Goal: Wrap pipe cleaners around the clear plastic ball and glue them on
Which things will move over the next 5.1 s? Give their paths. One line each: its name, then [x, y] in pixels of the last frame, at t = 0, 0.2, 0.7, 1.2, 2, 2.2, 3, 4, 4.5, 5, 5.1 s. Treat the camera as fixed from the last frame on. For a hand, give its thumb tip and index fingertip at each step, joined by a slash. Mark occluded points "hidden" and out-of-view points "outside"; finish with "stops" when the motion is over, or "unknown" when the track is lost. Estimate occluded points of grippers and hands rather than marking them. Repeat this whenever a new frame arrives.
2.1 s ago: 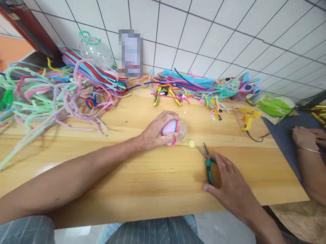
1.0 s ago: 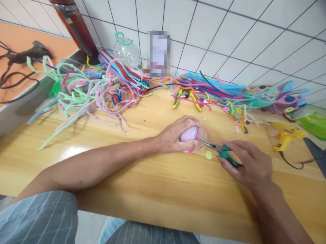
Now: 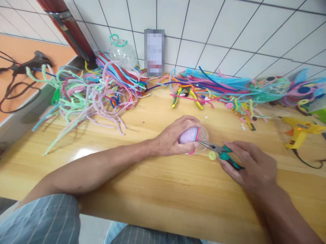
green-handled needle-nose pliers: [223, 152] [223, 152] [225, 149] [224, 151] [230, 136] [230, 136] [231, 139] stops
left hand: [198, 147]/[204, 129] [198, 148]/[204, 129] [198, 149]/[205, 131] [198, 148]/[205, 130] [198, 147]/[203, 132] [198, 146]/[203, 133] [197, 140]/[200, 126] [197, 136]/[198, 123] [198, 141]/[199, 125] stops
right hand: [222, 154]/[221, 142] [221, 154]/[221, 142] [223, 153]/[224, 139] [223, 154]/[221, 141] [228, 140]/[229, 132] [225, 137]/[229, 130] [186, 152]/[203, 121] [191, 148]/[200, 123] [190, 149]/[201, 126] stops

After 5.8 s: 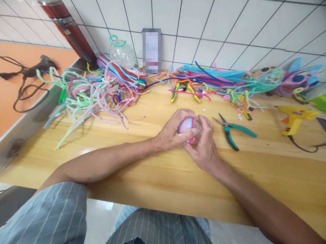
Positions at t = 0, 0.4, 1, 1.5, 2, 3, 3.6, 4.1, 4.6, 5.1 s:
left hand: [196, 132]/[197, 119] [195, 130]/[197, 119] [194, 129]/[196, 119] [194, 127]/[196, 119] [192, 123]/[195, 118] [191, 124]/[195, 119] [191, 128]/[195, 119] [193, 128]/[196, 119] [194, 133]/[195, 119] [197, 140]/[198, 116]

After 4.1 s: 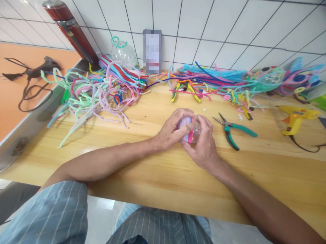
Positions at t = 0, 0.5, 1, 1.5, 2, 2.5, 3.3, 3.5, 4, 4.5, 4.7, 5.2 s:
clear plastic ball wrapped with pipe cleaners: [189, 129] [189, 128] [191, 128] [193, 128] [196, 127] [195, 127] [192, 127] [191, 127] [192, 130] stops
left hand: [193, 127]/[196, 119] [194, 132]/[195, 118] [197, 139]/[198, 115] [199, 148]/[198, 113] [195, 130]/[199, 109] [191, 115]/[195, 110] [197, 144]/[201, 110] [197, 145]/[199, 113] [198, 142]/[198, 115] [198, 142]/[199, 117] stops
right hand: [180, 138]/[198, 115] [181, 139]/[199, 115] [183, 138]/[201, 115] [183, 141]/[203, 115] [205, 126]/[196, 116] [208, 122]/[192, 124] [186, 140]/[203, 114] [186, 141]/[201, 115] [186, 141]/[200, 119] stops

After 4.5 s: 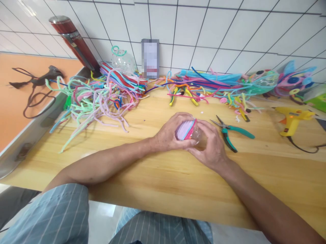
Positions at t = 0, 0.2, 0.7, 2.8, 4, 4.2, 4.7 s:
clear plastic ball wrapped with pipe cleaners: [191, 134] [191, 133] [191, 133] [191, 130] [189, 129] [189, 129] [187, 124]
yellow utility knife: hidden hidden hidden hidden [206, 136] [213, 134] [207, 142]
left hand: [195, 144]/[196, 121] [195, 144]/[196, 121] [196, 145]/[197, 121] [197, 146]/[197, 120] [197, 146]/[195, 115] [197, 148]/[195, 114] [194, 133]/[194, 133]
right hand: [185, 144]/[195, 123] [185, 144]/[195, 124] [185, 144]/[197, 125] [319, 110]/[322, 120] [209, 143]/[206, 140] [210, 141]/[206, 141] [202, 146]/[199, 143]

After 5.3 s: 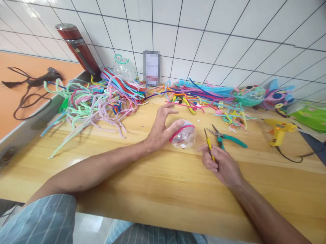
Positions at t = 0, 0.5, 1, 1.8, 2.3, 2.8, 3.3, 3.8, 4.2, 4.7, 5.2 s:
clear plastic ball wrapped with pipe cleaners: [183, 134] [188, 137] stops
yellow utility knife: [209, 145] [204, 150] [202, 153] stops
left hand: [183, 124]/[179, 115] [195, 160]/[193, 127] [194, 160]/[193, 126] [195, 159]/[194, 128] [196, 156]/[194, 128] [196, 156]/[194, 128] [196, 156]/[195, 129] [195, 156]/[195, 130] [196, 157]/[195, 128] [194, 160]/[195, 129] [196, 155]/[196, 129]
right hand: [208, 147]/[199, 152] [202, 153]/[200, 153] [200, 156]/[197, 155] stops

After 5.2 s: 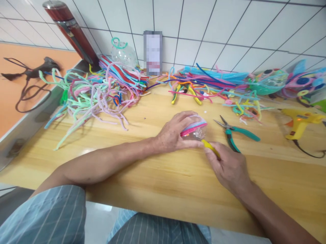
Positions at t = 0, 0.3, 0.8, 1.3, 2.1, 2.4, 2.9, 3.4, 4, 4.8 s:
right hand: [206, 149]/[202, 147] [206, 149]/[203, 148] [206, 149]/[204, 148] [205, 148]/[204, 149] [208, 146]/[208, 142] [207, 146]/[204, 141] [209, 148]/[203, 142] [207, 148]/[204, 142] [209, 147]/[206, 144] [209, 148]/[206, 145]

